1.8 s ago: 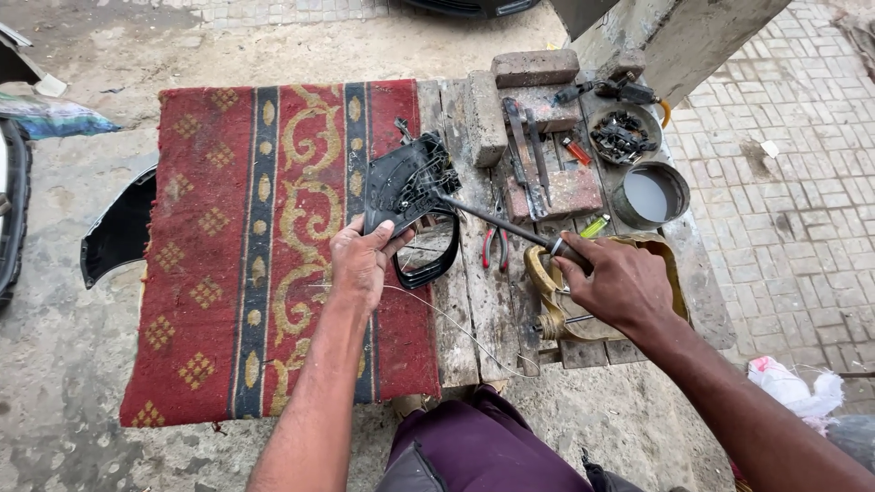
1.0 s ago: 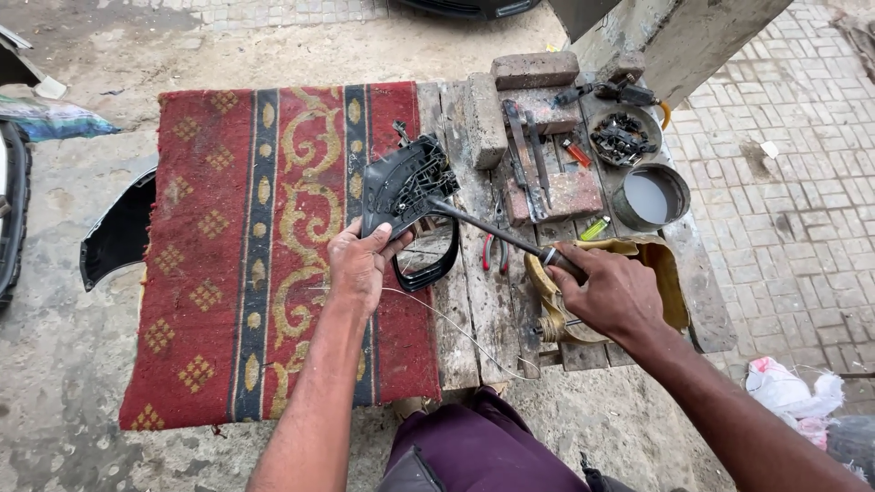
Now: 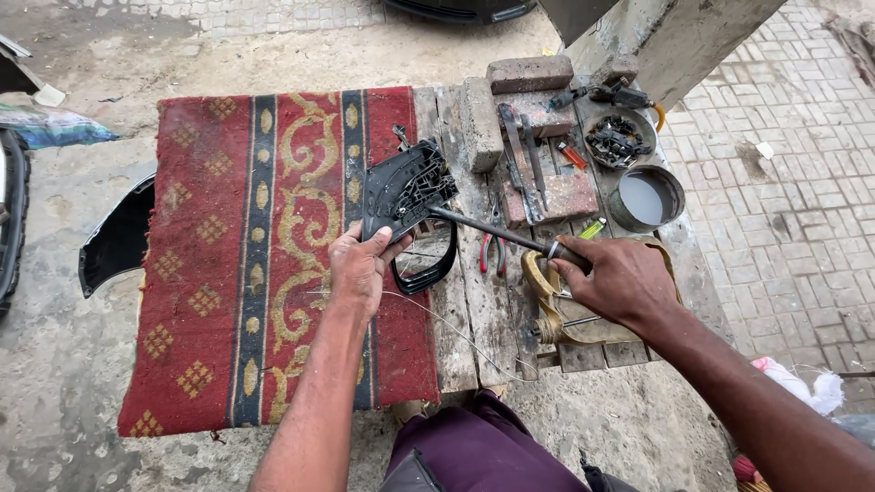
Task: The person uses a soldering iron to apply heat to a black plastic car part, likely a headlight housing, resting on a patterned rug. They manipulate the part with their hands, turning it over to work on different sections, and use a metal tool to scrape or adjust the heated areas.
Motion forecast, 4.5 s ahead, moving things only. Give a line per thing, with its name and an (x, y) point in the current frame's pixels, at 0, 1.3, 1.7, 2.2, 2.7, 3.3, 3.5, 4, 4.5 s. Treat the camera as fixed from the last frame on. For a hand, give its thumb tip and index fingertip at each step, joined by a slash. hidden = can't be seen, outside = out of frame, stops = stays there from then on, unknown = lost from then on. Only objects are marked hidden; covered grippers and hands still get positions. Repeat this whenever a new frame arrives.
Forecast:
long soldering iron with wooden handle: (529, 245) (527, 247) (526, 253) (518, 256) (521, 258) (523, 264) (524, 263) (529, 269) (508, 281)
right hand: (558, 263)/(560, 244) (555, 269)/(556, 247) (550, 281)/(553, 258) (540, 282)/(546, 261) (542, 283)/(547, 260) (545, 291)/(550, 258) (548, 292)/(553, 265) (553, 297)/(559, 275) (527, 310)/(533, 286)

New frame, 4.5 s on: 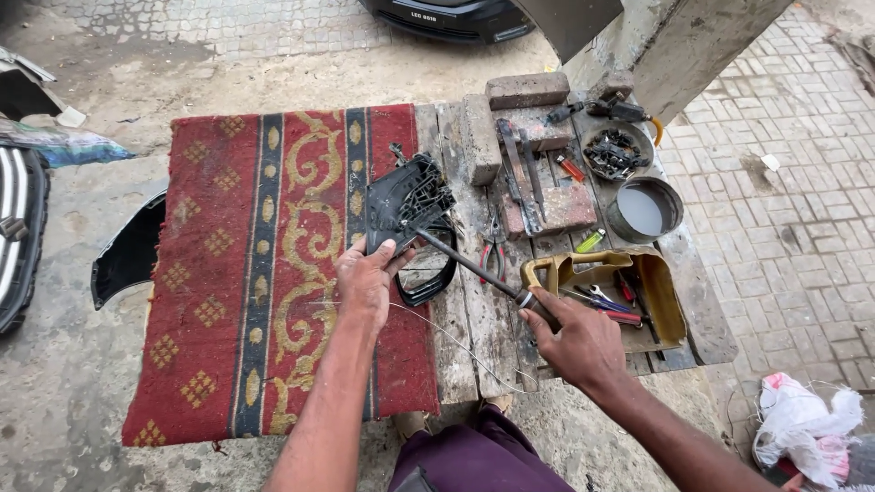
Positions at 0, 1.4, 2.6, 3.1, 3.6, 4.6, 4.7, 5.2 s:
long soldering iron with wooden handle: (506, 290) (512, 288) (523, 276) (512, 282) (524, 271) (515, 284) (514, 283) (514, 275)
right hand: (524, 318)/(531, 295) (530, 316)/(538, 293) (543, 304)/(551, 284) (528, 312)/(534, 291) (541, 299)/(550, 274) (530, 312)/(538, 291) (533, 311)/(542, 290) (532, 302)/(538, 281)

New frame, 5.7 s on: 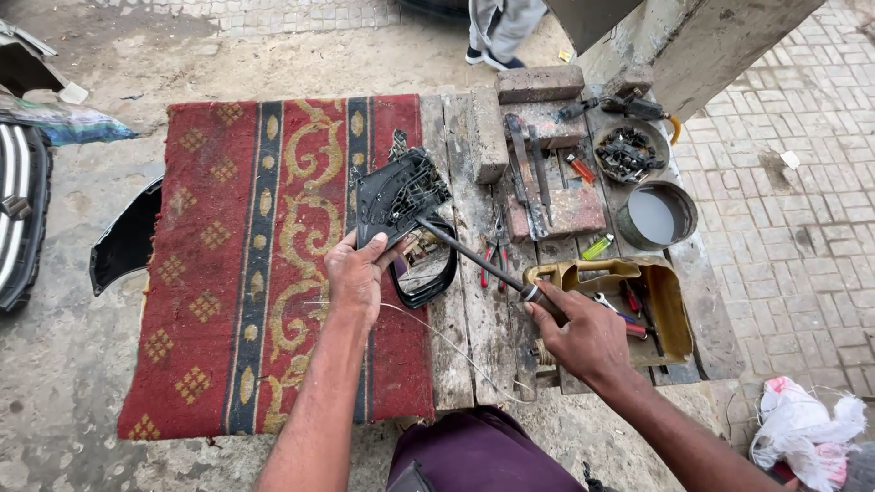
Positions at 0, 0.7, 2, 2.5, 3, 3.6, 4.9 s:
black car side mirror with mounting base: (407, 223) (418, 222) (422, 223) (421, 226) (424, 226) (423, 226) (424, 217)
long soldering iron with wooden handle: (513, 282) (523, 273) (534, 269) (536, 266) (544, 258) (535, 274) (569, 192)
left hand: (386, 237)/(381, 222) (400, 231)/(394, 218) (406, 235)/(401, 221) stops
right hand: (530, 310)/(539, 287) (543, 302)/(551, 283) (559, 294)/(563, 274) (558, 290)/(563, 269) (570, 281)/(571, 260) (559, 297)/(561, 271) (612, 204)/(643, 205)

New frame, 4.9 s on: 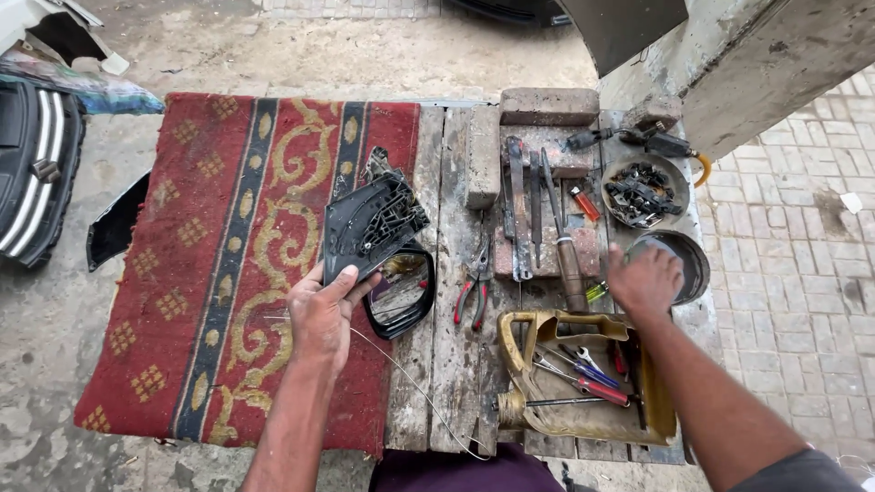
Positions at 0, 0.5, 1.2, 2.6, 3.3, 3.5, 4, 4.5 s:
black car side mirror with mounting base: (381, 250) (380, 254) (380, 261) (387, 265) (386, 266) (385, 267) (369, 267) (371, 267)
left hand: (354, 269)/(350, 255) (355, 266)/(352, 255) (354, 287)/(357, 269) (356, 299)/(360, 280) (353, 301)/(357, 280) (353, 299)/(358, 280) (345, 299)/(349, 279) (345, 302)/(352, 284)
right hand: (613, 247)/(650, 250) (574, 276)/(585, 261) (415, 328)/(406, 259) (421, 272)/(438, 274) (408, 274)/(412, 280) (404, 275)/(407, 281) (401, 326)/(377, 282) (394, 349)/(383, 285)

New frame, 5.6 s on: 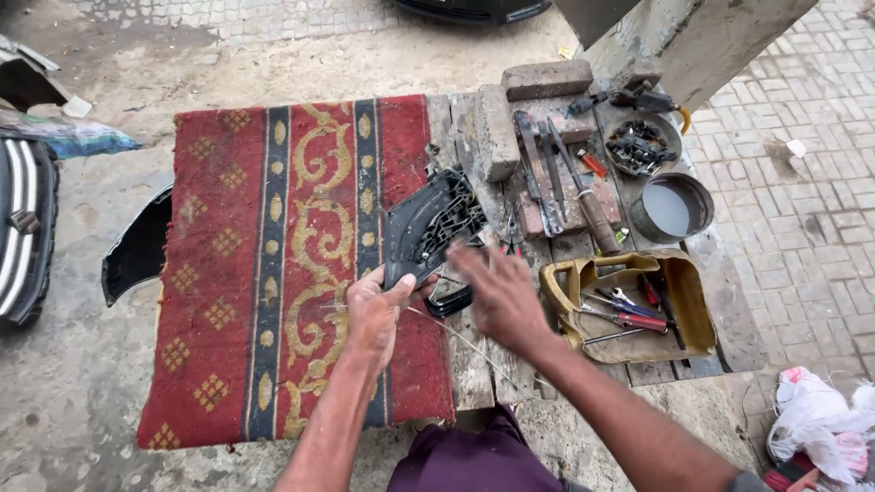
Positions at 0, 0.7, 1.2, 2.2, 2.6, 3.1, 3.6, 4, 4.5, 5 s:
black car side mirror with mounting base: (432, 239) (435, 236) (435, 238) (460, 265) (465, 261) (434, 272) (428, 272) (438, 259) (446, 247) (443, 249)
left hand: (410, 279)/(411, 265) (416, 274)/(416, 260) (406, 279)/(408, 267) (416, 258)/(422, 247) (374, 224)/(398, 227) (390, 264)/(418, 284) (387, 271)/(393, 264) (399, 250)/(371, 234) (471, 242)/(395, 224) (468, 229)/(389, 229)
right hand: (481, 298)/(451, 253) (474, 315)/(439, 261) (477, 309)/(441, 257) (478, 303)/(495, 259) (490, 265)/(497, 242) (439, 303)/(482, 250) (460, 282)/(475, 237) (492, 271)/(479, 267) (495, 276)/(481, 281) (575, 246)/(587, 246)

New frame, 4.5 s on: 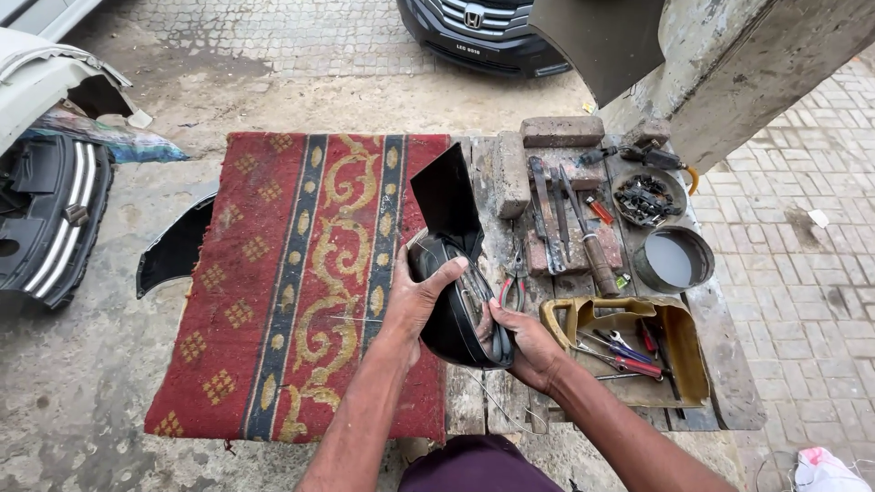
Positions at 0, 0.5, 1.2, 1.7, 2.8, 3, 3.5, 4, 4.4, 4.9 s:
black car side mirror with mounting base: (453, 271) (449, 270) (457, 282) (448, 271) (439, 285) (440, 282) (440, 277) stops
long soldering iron with wooden handle: (587, 231) (586, 230) (586, 230) (611, 210) (570, 289) (570, 282) (561, 292) (561, 289) (562, 295) (560, 298)
left hand: (473, 262)/(409, 244) (472, 253)/(403, 249) (482, 264)/(409, 265) (463, 248)/(411, 245) (449, 269)/(429, 271) (453, 266)/(429, 269) (454, 257)/(426, 262) stops
right hand: (496, 305)/(482, 308) (576, 287)/(589, 289) (581, 280)/(592, 261) (602, 255)/(598, 275) (617, 322)/(611, 297) (612, 314)/(602, 286) (597, 325)/(589, 299) stops

